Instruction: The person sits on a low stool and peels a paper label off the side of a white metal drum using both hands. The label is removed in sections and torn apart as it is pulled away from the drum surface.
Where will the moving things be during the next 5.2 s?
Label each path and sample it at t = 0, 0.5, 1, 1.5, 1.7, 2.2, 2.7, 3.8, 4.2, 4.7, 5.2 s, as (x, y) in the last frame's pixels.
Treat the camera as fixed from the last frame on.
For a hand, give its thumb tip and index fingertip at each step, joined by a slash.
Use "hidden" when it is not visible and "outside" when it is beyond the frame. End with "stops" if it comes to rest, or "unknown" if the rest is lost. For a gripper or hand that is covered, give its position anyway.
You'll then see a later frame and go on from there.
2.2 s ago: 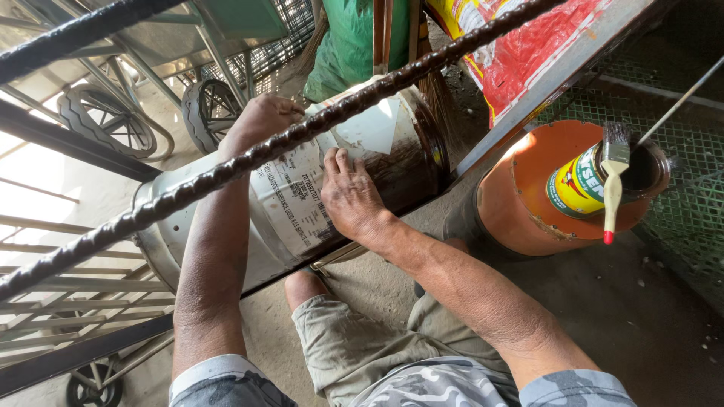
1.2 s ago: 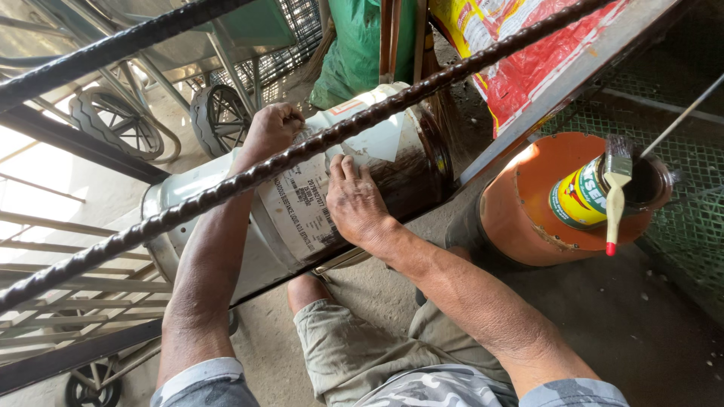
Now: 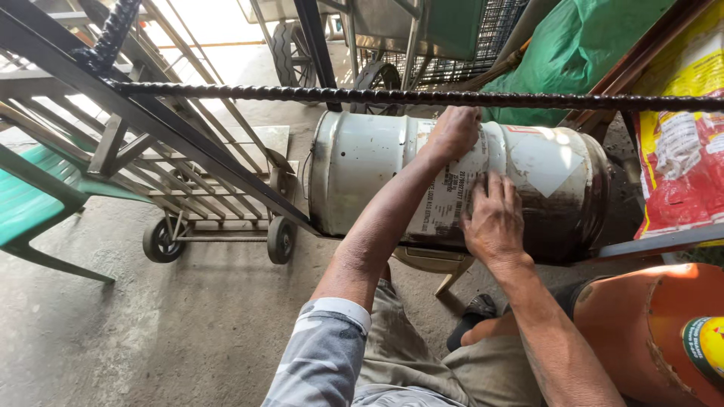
white printed paper label: (449, 184) (456, 194) (467, 190) (484, 184) (486, 182) (471, 182) (484, 183) stops
small torn scrap of label paper: hidden hidden hidden hidden hidden (461, 104) hidden (470, 229) (482, 242) (478, 242) (473, 261)
left hand: (476, 118)/(479, 121) (477, 130)/(480, 127) (478, 120)/(478, 126) (477, 117)/(481, 118) (480, 113)/(480, 114) (467, 104)/(468, 103) (458, 50)/(459, 55) (476, 239)/(475, 221) (473, 254)/(481, 230) (472, 246)/(475, 235) (466, 256)/(477, 249)
right hand: (463, 213)/(478, 175) (473, 210)/(494, 174) (470, 210)/(496, 172) (471, 211)/(501, 171) (470, 211)/(501, 171) (470, 212)/(496, 172) (469, 214)/(498, 172) (483, 247)/(481, 231) (490, 235)/(484, 238) (484, 239)/(491, 257) (516, 234)/(507, 225)

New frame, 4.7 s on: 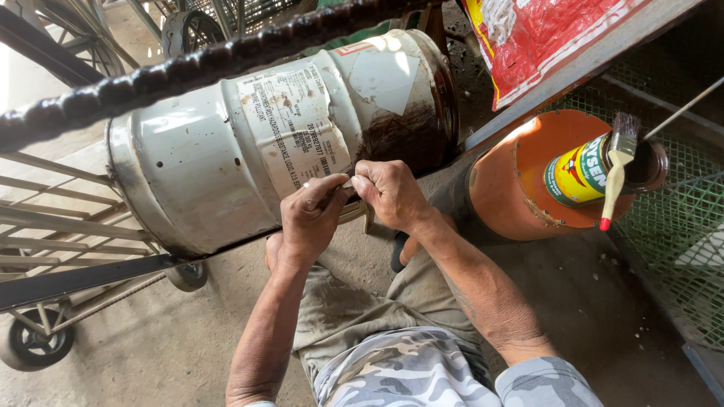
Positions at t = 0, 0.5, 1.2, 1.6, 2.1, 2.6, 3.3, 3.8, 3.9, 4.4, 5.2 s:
white printed paper label: (294, 128) (294, 128) (288, 131) (296, 139) (292, 150) (295, 148) (299, 148) (304, 152) (304, 151) (310, 149) (311, 148)
small torn scrap of label paper: (350, 182) (356, 202) hidden hidden hidden hidden hidden hidden hidden hidden hidden
left hand: (347, 189)/(344, 177) (349, 200)/(354, 188) (376, 237)/(383, 213) (311, 112)/(317, 94) (311, 105)/(331, 93) (313, 105)/(331, 95) (317, 110)/(328, 106) (316, 110)/(328, 103) (317, 108)/(325, 98) (319, 89)/(336, 75) (323, 87)/(344, 78)
right hand: (352, 177)/(369, 190) (376, 157)/(365, 153) (342, 123)/(343, 108) (333, 118)/(336, 106) (340, 111)/(338, 109) (334, 111)/(334, 111) (351, 124)/(347, 123) (353, 125)/(348, 112) (352, 125)/(348, 111) (359, 119)/(350, 103) (356, 132)/(348, 106)

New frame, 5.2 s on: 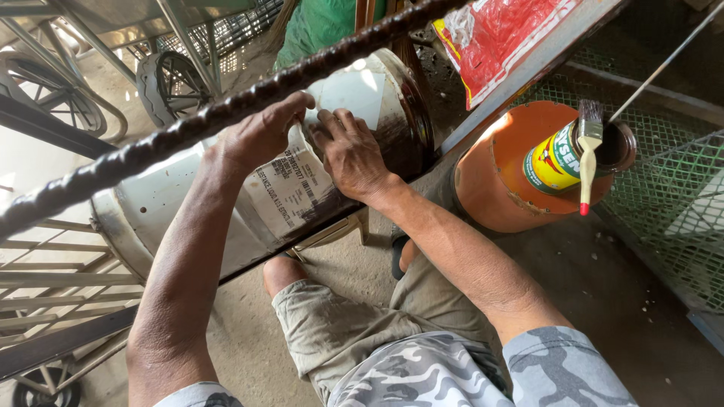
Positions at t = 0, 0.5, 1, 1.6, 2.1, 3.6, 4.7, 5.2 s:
left hand: (289, 115)/(308, 104) (284, 121)/(294, 109) (298, 112)/(291, 91) (310, 113)/(283, 124) (293, 117)/(285, 128) (298, 116)/(290, 127) (317, 101)/(283, 117) (295, 112)/(284, 118)

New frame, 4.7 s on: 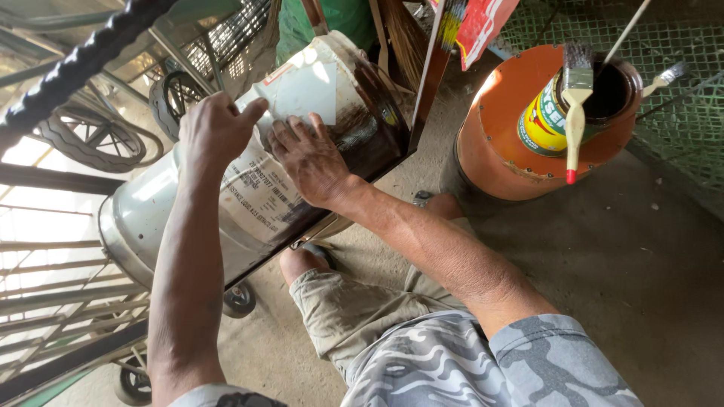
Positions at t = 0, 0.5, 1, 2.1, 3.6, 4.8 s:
left hand: (260, 108)/(235, 131) (251, 121)/(242, 130) (215, 109)/(236, 98) (236, 114)/(248, 103) (248, 123)/(255, 94) (234, 109)/(243, 103)

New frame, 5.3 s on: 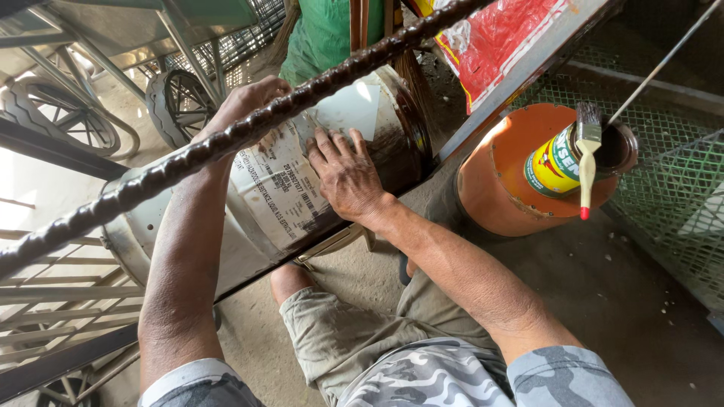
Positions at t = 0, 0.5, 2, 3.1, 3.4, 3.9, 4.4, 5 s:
white printed paper label: (278, 185) (279, 184) (281, 187) (283, 186) (284, 187) (284, 183) (288, 180) (289, 176)
left hand: (279, 105)/(287, 100) (283, 109)/(283, 111) (281, 102)/(276, 106) (281, 102)/(287, 100) (288, 108)/(288, 110) (282, 96)/(290, 96) (274, 103)/(288, 95) (272, 124)/(260, 103)
right hand: (324, 176)/(310, 141) (324, 176)/(311, 141) (324, 176)/(311, 142) (326, 175)/(313, 142) (327, 175)/(314, 142) (326, 176)/(314, 142) (327, 172)/(315, 142) (303, 99)/(303, 100)

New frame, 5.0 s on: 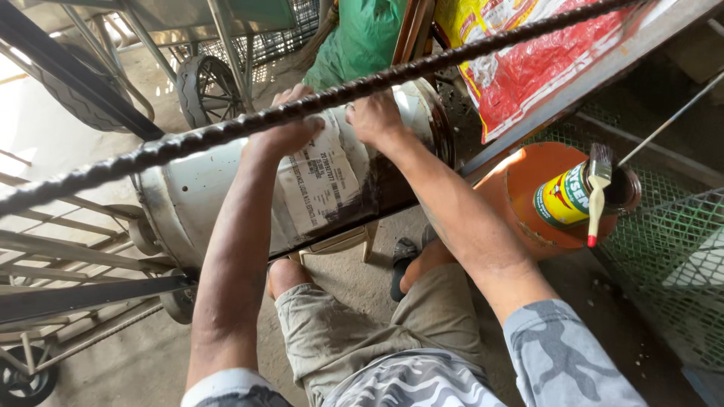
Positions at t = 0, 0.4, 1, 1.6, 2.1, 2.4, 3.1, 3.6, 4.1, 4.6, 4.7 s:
left hand: (318, 121)/(310, 100) (322, 142)/(299, 108) (324, 141)/(300, 109) (320, 139)/(301, 109) (322, 138)/(298, 107) (322, 135)/(300, 105) (314, 114)/(318, 91) (325, 97)/(336, 94) (329, 105)/(332, 101) (323, 105)/(330, 98) (320, 103)/(332, 96)
right hand: (347, 105)/(346, 105) (335, 99)/(332, 107) (333, 98)/(334, 94) (322, 104)/(328, 97) (331, 102)/(337, 101) (330, 98)/(332, 90) (350, 117)/(344, 108) (348, 116)/(356, 117) (347, 124)/(359, 121) (349, 133)/(359, 125) (345, 134)/(357, 124)

